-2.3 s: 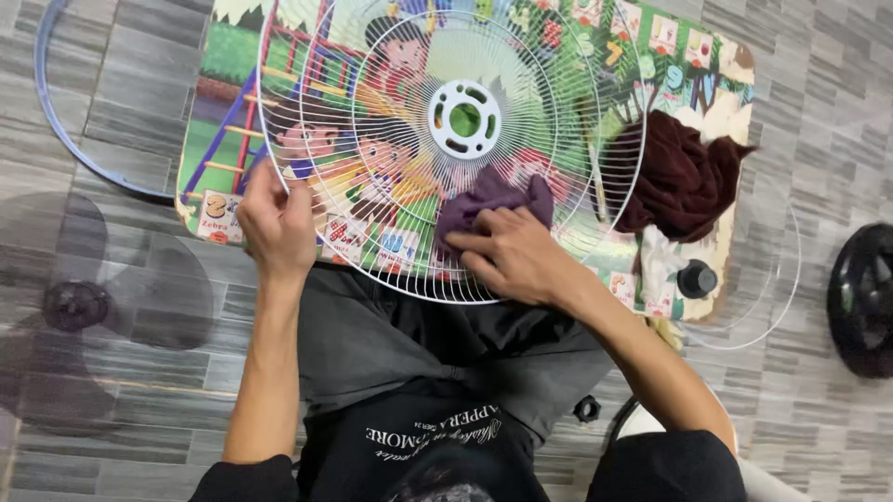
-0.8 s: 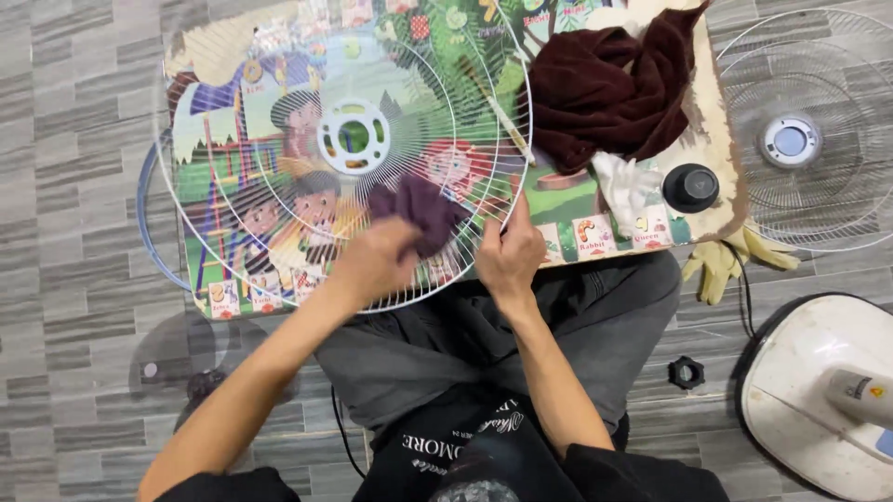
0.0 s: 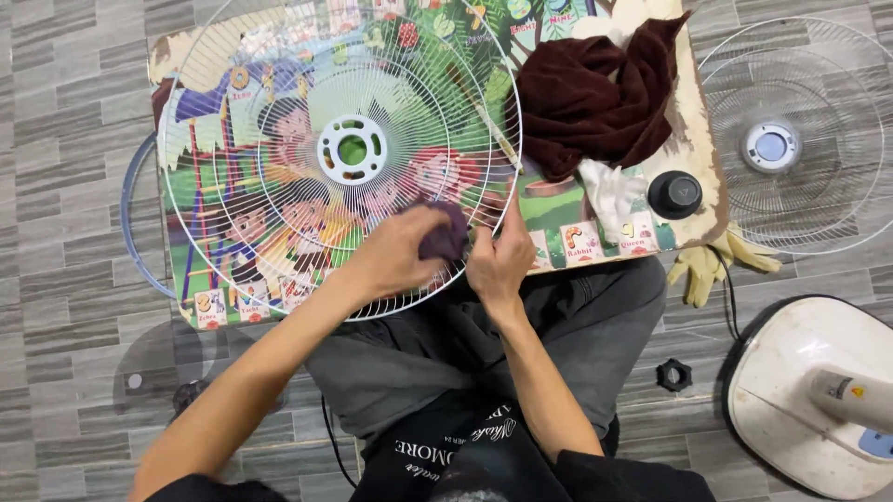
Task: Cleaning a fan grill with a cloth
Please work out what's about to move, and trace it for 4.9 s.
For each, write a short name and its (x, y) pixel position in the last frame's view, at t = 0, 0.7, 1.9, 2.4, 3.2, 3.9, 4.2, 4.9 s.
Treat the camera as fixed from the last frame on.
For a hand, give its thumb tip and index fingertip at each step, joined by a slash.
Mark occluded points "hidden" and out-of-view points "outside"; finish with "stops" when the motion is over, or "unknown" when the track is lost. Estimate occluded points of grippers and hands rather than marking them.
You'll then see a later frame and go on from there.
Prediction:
white wire fan grill with open hub: (349, 145) (347, 153) (355, 153) (339, 173) (351, 180) (343, 202) (346, 212) (350, 202)
small purple cloth: (444, 231) (428, 192) (476, 146) (434, 121) (405, 99) (378, 79) (336, 56) (425, 93)
left hand: (434, 258)/(452, 221) (422, 226)/(426, 200) (469, 171)/(489, 139) (440, 158)/(456, 143) (412, 127)/(433, 109) (389, 83)/(387, 80) (323, 53)/(323, 42) (424, 125)/(439, 116)
right hand: (476, 234)/(507, 180) (479, 240)/(506, 187) (484, 235)/(513, 183) (485, 246)/(510, 187) (478, 244)/(521, 178) (486, 266)/(507, 194) (494, 271)/(513, 200) (499, 276)/(523, 205)

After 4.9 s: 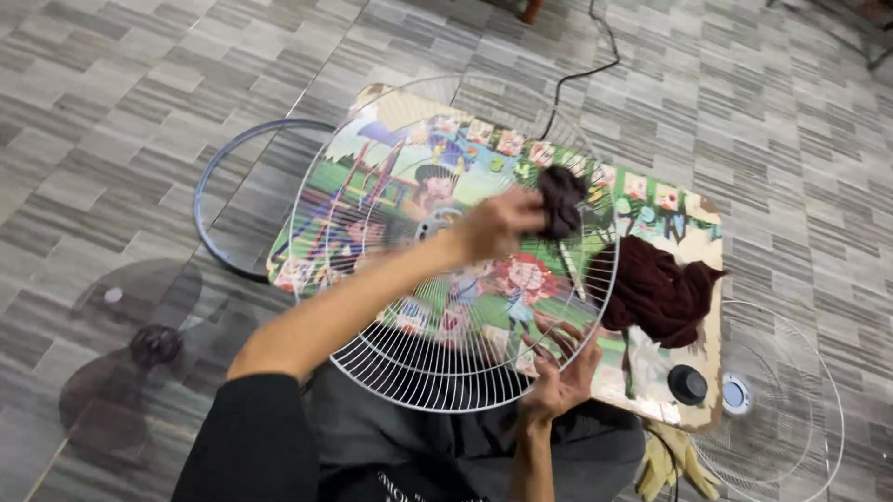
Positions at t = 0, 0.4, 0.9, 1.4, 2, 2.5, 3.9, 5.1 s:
white wire fan grill with open hub: (448, 240) (456, 233) (472, 209) (477, 185) (473, 194) (474, 188) (464, 194) (458, 204)
small purple cloth: (561, 201) (404, 149) (405, 304) (366, 261) (378, 261) (397, 274) (461, 277) (416, 286)
left hand: (542, 220)/(563, 222) (361, 184)/(372, 167) (406, 361)/(411, 349) (339, 253)/(337, 246) (404, 307)/(415, 296) (419, 337)/(423, 308) (512, 308)/(506, 307) (413, 302)/(407, 282)
right hand: (540, 365)/(593, 321) (551, 355)/(605, 312) (551, 326)/(619, 304) (562, 319)/(641, 302) (559, 305)/(627, 290) (559, 307)/(624, 289) (547, 312)/(617, 296) (541, 316)/(602, 297)

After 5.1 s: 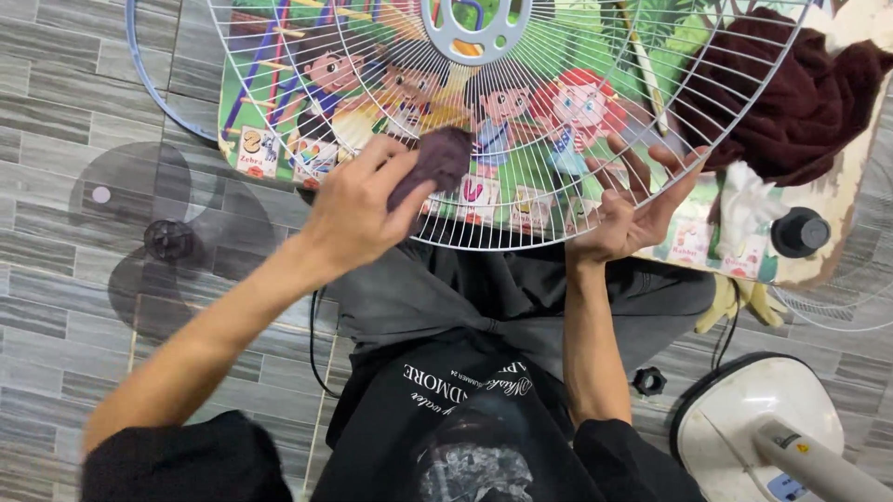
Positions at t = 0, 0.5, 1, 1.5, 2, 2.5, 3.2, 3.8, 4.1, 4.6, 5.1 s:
white wire fan grill with open hub: (483, 25) (485, 50) (481, 46) (486, 43) (485, 26) (445, 17) (459, 26) (418, 33) (404, 26) stops
small purple cloth: (434, 165) (425, 210) (453, 217) (408, 205) (357, 148) (467, 148) (444, 137) (362, 163) (357, 151) (313, 155) (305, 145)
left hand: (432, 188)/(421, 160) (382, 218)/(403, 220) (419, 234)/(437, 233) (355, 198)/(368, 198) (345, 120)/(347, 77) (454, 137)/(441, 82) (298, 85)/(285, 78) (261, 101)/(273, 73) (243, 110)/(258, 78) (246, 112)/(263, 98) (238, 120)/(245, 90)
right hand: (608, 186)/(704, 153) (615, 183)/(712, 150) (615, 184)/(710, 151) (617, 186)/(709, 151) (626, 170)/(712, 106) (623, 118)/(665, 77) (434, 172)/(438, 120) (336, 205)/(320, 187) (347, 170)/(330, 150) (325, 185)/(297, 151) (321, 185)/(284, 159)

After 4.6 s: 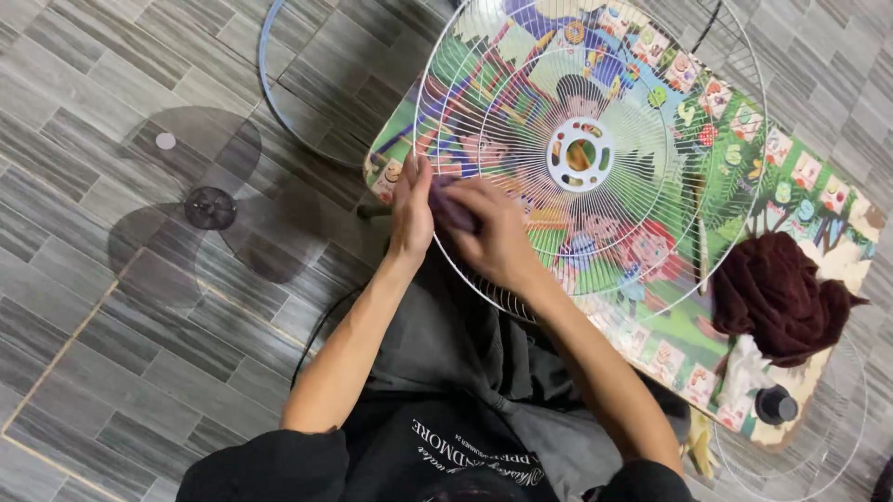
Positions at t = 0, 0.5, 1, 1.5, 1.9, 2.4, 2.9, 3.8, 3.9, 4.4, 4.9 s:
white wire fan grill with open hub: (582, 153) (580, 151) (583, 164) (587, 160) (594, 158) (590, 166) (603, 163) (588, 160) (585, 170) (589, 165) (587, 173)
small purple cloth: (452, 204) (446, 193) (463, 198) (459, 187) (431, 161) (444, 156) (443, 150) (445, 121) (468, 132) (465, 107) (459, 111)
left hand: (431, 152)/(421, 139) (414, 154)/(410, 127) (411, 162)/(413, 135) (415, 168)/(417, 140) (420, 173)/(420, 149) (435, 175)/(435, 148) (438, 217)/(440, 186) (435, 215)/(427, 157) (437, 214)/(433, 154) (430, 206)/(431, 146) (431, 202)/(434, 150)
right hand: (448, 231)/(442, 196) (439, 228)/(425, 197) (460, 226)/(449, 205) (438, 217)/(423, 193) (435, 197)/(415, 162) (448, 183)/(436, 159) (442, 181)/(426, 153) (448, 162)/(436, 131) (469, 157)/(458, 137) (472, 127)/(467, 82) (443, 142)/(443, 98)

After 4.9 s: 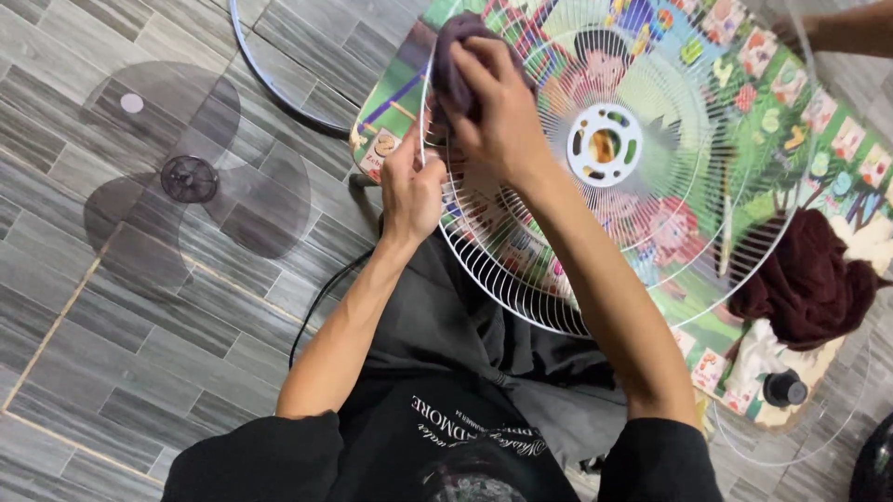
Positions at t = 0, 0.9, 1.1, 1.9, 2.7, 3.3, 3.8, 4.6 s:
white wire fan grill with open hub: (607, 144) (606, 132) (608, 147) (612, 149) (616, 152) (600, 155) (605, 152) (622, 156)
small purple cloth: (467, 63) (470, 44) (473, 27) (504, 66) (538, 236) (657, 292) (599, 287) (553, 264)
left hand: (431, 170)/(436, 108) (431, 161)/(429, 95) (436, 167)/(440, 111) (443, 170)/(447, 127) (446, 159)/(447, 127) (426, 173)/(434, 107) (442, 169)/(454, 119) (455, 120)/(453, 113)
right hand: (447, 100)/(448, 47) (469, 80)/(464, 41) (468, 52)/outside (463, 111)/(458, 66) (504, 288)/(485, 278) (743, 340)/(745, 315) (550, 347)/(544, 330) (506, 279)/(481, 243)

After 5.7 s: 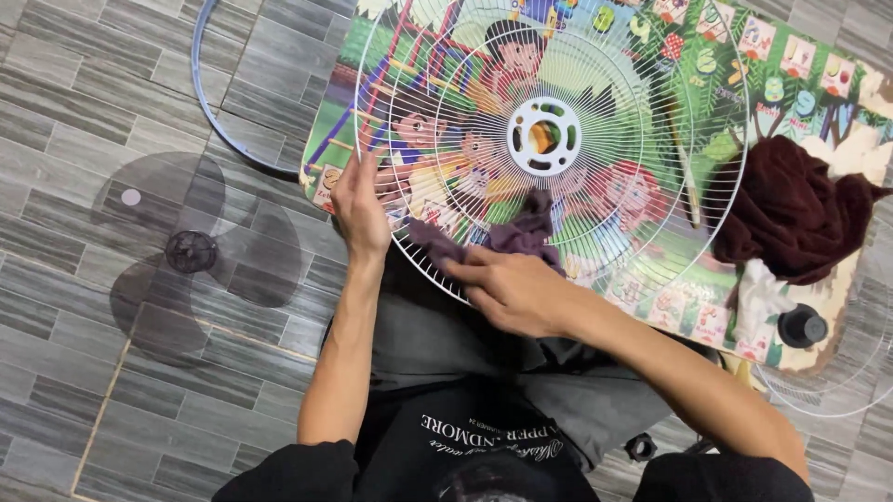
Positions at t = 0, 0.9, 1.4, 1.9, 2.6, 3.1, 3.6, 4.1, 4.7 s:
small purple cloth: (495, 244) (426, 93) (419, 70) (437, 74) (431, 67) (435, 72) (428, 58) (433, 68) (427, 63)
left hand: (361, 151)/(371, 137) (395, 190)/(390, 143) (391, 191)/(385, 139) (391, 189)/(385, 136) (396, 197)/(387, 141) (396, 192)/(398, 159) (399, 195)/(402, 170) (390, 197)/(394, 157) (390, 200)/(396, 166)
right hand: (470, 293)/(440, 269) (388, 123)/(413, 123) (366, 95)/(407, 98) (381, 92)/(426, 81) (384, 101)/(409, 70) (386, 89)/(424, 70) (371, 84)/(406, 45) (393, 81)/(413, 35) (384, 75)/(412, 39)

